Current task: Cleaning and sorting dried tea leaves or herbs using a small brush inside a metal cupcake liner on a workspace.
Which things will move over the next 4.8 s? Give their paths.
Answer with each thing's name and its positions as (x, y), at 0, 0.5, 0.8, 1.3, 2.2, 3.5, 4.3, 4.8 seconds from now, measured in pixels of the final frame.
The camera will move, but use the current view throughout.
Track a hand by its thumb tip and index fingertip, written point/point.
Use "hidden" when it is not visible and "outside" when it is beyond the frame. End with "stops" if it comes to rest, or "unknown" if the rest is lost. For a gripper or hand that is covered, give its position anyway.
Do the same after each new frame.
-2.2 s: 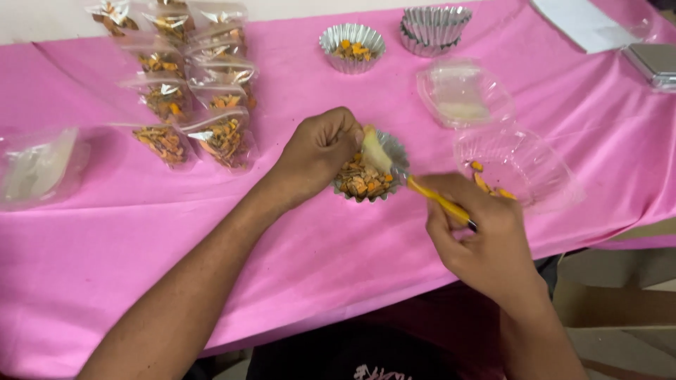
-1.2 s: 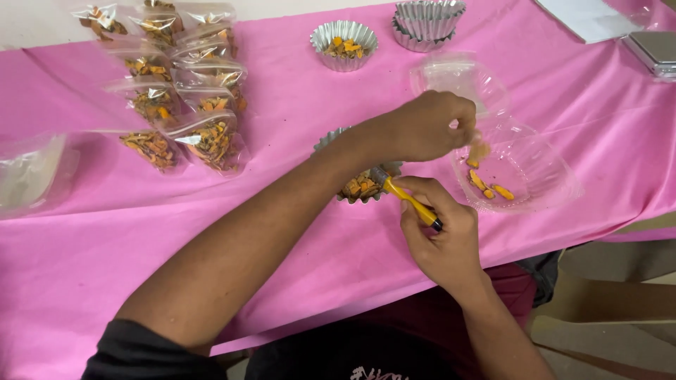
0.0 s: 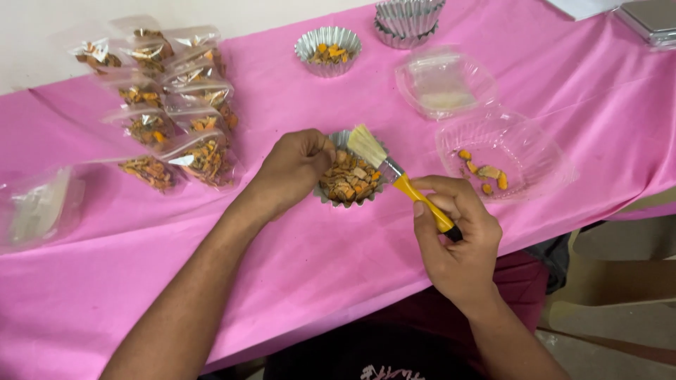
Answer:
yellow-handled paintbrush: (404, 184) (382, 201) (387, 121) (361, 136) (414, 178) (416, 165) (357, 137) (384, 182)
small orange dried root chip: (332, 156) (343, 146) (360, 155) (350, 166) (350, 153) (468, 171) stops
left hand: (328, 155)/(336, 162) (328, 151)/(329, 157) (351, 156)/(350, 167) (347, 155)/(350, 167) (338, 158)/(340, 166) (360, 175)/(362, 173) (338, 160)/(341, 165) (331, 148)/(330, 159)
right hand: (419, 203)/(412, 185) (403, 219)/(383, 200) (366, 160)/(366, 145) (360, 171)/(355, 170) (438, 203)/(426, 175) (428, 188)/(427, 168) (368, 160)/(354, 132) (411, 209)/(384, 180)

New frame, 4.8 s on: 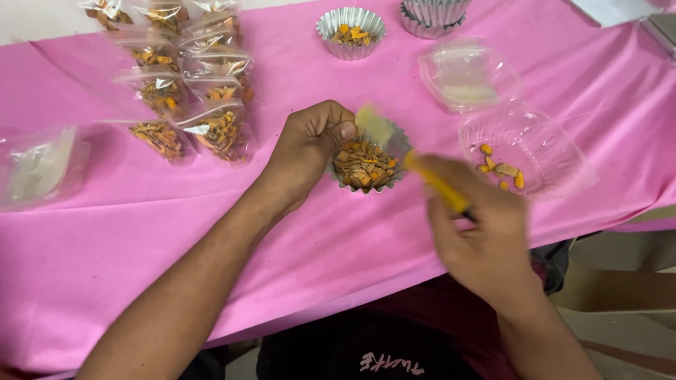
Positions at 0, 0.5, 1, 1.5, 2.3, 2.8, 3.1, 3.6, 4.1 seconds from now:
yellow-handled paintbrush: (414, 164) (436, 143) (412, 114) (384, 145) (403, 208) (422, 167) (449, 149) (447, 153) (425, 163)
round dried root chip: (354, 129) (369, 129) (386, 149) (378, 174) (383, 120) (529, 166) stops
left hand: (354, 126)/(353, 137) (356, 132)/(362, 139) (371, 134)/(369, 148) (373, 170)/(373, 179) (363, 122)/(370, 127) (469, 100)/(481, 101) (344, 149)/(358, 150) (340, 159)/(343, 162) (351, 143)/(356, 150)
right hand: (439, 194)/(415, 161) (447, 173)/(426, 149) (397, 161)/(399, 158) (398, 178)/(387, 175) (422, 238)/(405, 208) (434, 185)/(426, 159) (474, 180)/(453, 157) (447, 184)/(426, 174) (442, 184)/(432, 159)

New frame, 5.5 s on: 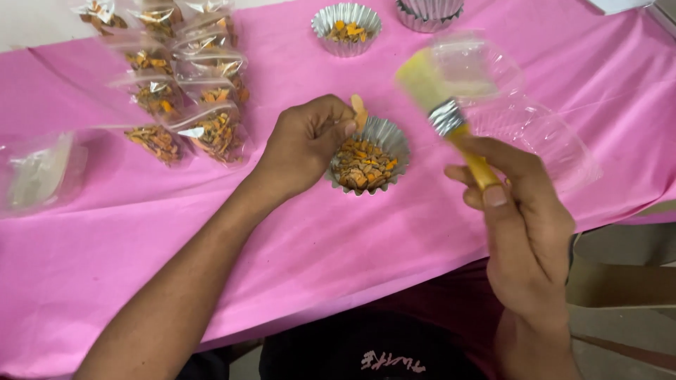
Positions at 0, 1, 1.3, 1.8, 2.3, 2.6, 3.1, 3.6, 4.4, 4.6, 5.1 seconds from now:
yellow-handled paintbrush: (461, 138) (392, 109) (413, 90) (435, 167) (528, 207) (603, 342) (465, 180) (421, 175) (433, 171) (451, 162) (446, 166)
long knobbly dried root slice: (358, 113) (383, 160) (372, 139) (367, 141) (368, 129) (369, 129) (368, 128) (372, 127) (506, 151) (493, 145) (493, 145)
left hand: (352, 123)/(346, 139) (368, 170)/(366, 181) (361, 158)/(339, 166) (362, 147)/(350, 161) (361, 145)/(341, 161) (361, 148)/(345, 164) (361, 146)/(336, 161) (365, 148)/(334, 158) (521, 117)/(490, 108) (399, 88)/(390, 98) (359, 144)/(363, 149)
right hand: (494, 186)/(478, 150) (395, 150)/(381, 149) (437, 119)/(411, 98) (476, 212)/(465, 169) (576, 247)/(561, 205) (644, 336)/(646, 341) (532, 191)/(517, 195) (458, 192)/(446, 182) (463, 173)/(450, 172) (481, 167)/(466, 162) (473, 173)/(461, 168)

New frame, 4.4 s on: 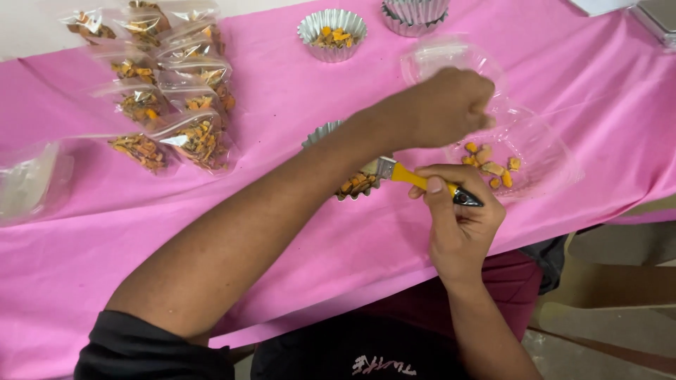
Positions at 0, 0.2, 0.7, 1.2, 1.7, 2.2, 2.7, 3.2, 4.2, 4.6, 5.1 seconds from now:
yellow-handled paintbrush: (405, 175) (423, 166) (417, 170) (419, 172) (438, 176) (420, 204) (408, 180) (408, 179) (397, 178) (383, 124) (351, 132)
long knobbly dried root slice: (484, 154) (469, 148) stops
bright orange dried root sliver: hidden hidden (351, 148) (352, 137) (340, 138) (350, 125) (484, 183) stops
small brownish dried root chip: hidden hidden hidden hidden hidden hidden hidden hidden (325, 133) (329, 121) (334, 144)
left hand: (494, 121)/(463, 112) (374, 93)/(364, 103) (339, 149)/(344, 153) (336, 138)/(344, 148) (337, 137)/(337, 145) (348, 122)/(345, 140) (422, 112)/(446, 105) (317, 155)/(330, 150) (330, 141)/(331, 138) (339, 136)/(329, 138) (333, 139)/(341, 150)
right hand: (433, 177)/(422, 176) (451, 171)/(437, 166) (443, 177)/(431, 172) (446, 200)/(440, 183) (482, 205)/(472, 210) (461, 209)/(443, 201) (433, 187)/(418, 181) (435, 187)/(421, 181) (429, 184)/(415, 178) (382, 147)/(371, 137) (343, 144)/(342, 137)

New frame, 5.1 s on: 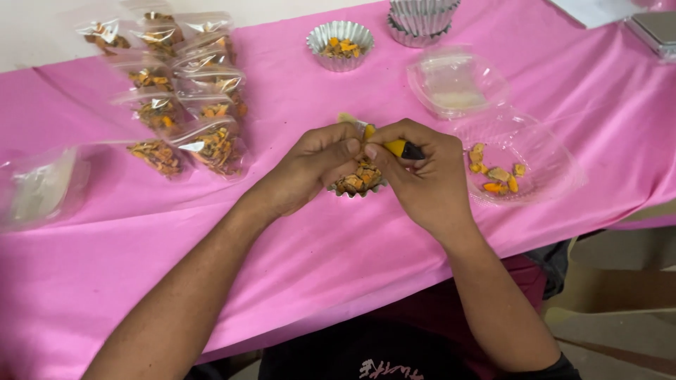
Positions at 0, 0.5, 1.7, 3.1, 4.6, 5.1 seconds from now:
yellow-handled paintbrush: (377, 137) (399, 160) (391, 112) (435, 158) (443, 172) (436, 173)
small brownish dried root chip: (360, 149) (340, 132) (375, 142) (353, 141) hidden hidden
left hand: (359, 144)/(365, 155) (338, 135)/(340, 144) (366, 155)/(360, 162) (352, 142)/(344, 151) (369, 181)/(369, 179) (347, 167)/(348, 175)
right hand: (368, 149)/(368, 142) (417, 175)/(411, 166) (385, 137)/(374, 119) (482, 174)/(463, 165) (471, 169)/(448, 171) (473, 167)/(449, 172)

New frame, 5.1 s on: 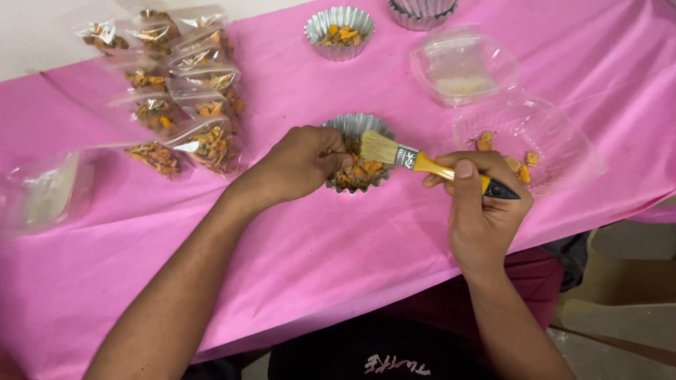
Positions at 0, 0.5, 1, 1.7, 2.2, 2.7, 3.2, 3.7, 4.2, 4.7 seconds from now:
yellow-handled paintbrush: (428, 165) (439, 166) (394, 181) (387, 120) (408, 171) (417, 176) (403, 186) (417, 165) (442, 157) (436, 164)
pale orange dried root flake: (350, 160) (350, 149) (350, 132) (362, 149) (354, 146) (347, 131) hidden hidden hidden hidden
left hand: (341, 161)/(342, 168) (339, 151)/(342, 159) (336, 145)/(344, 149) (347, 136)/(357, 151) (346, 140)/(342, 154) (350, 127)/(355, 135) (500, 132)/(512, 116) (338, 142)/(334, 125) (364, 175)/(359, 186) (348, 153)/(349, 160)
right hand: (466, 158)/(442, 163) (477, 176)/(456, 170) (420, 186)/(405, 195) (378, 150)/(373, 145) (423, 188)/(415, 174) (427, 196)/(414, 189) (401, 192)/(387, 181) (425, 169)/(418, 159) (457, 161)/(457, 155) (452, 170)/(446, 163)

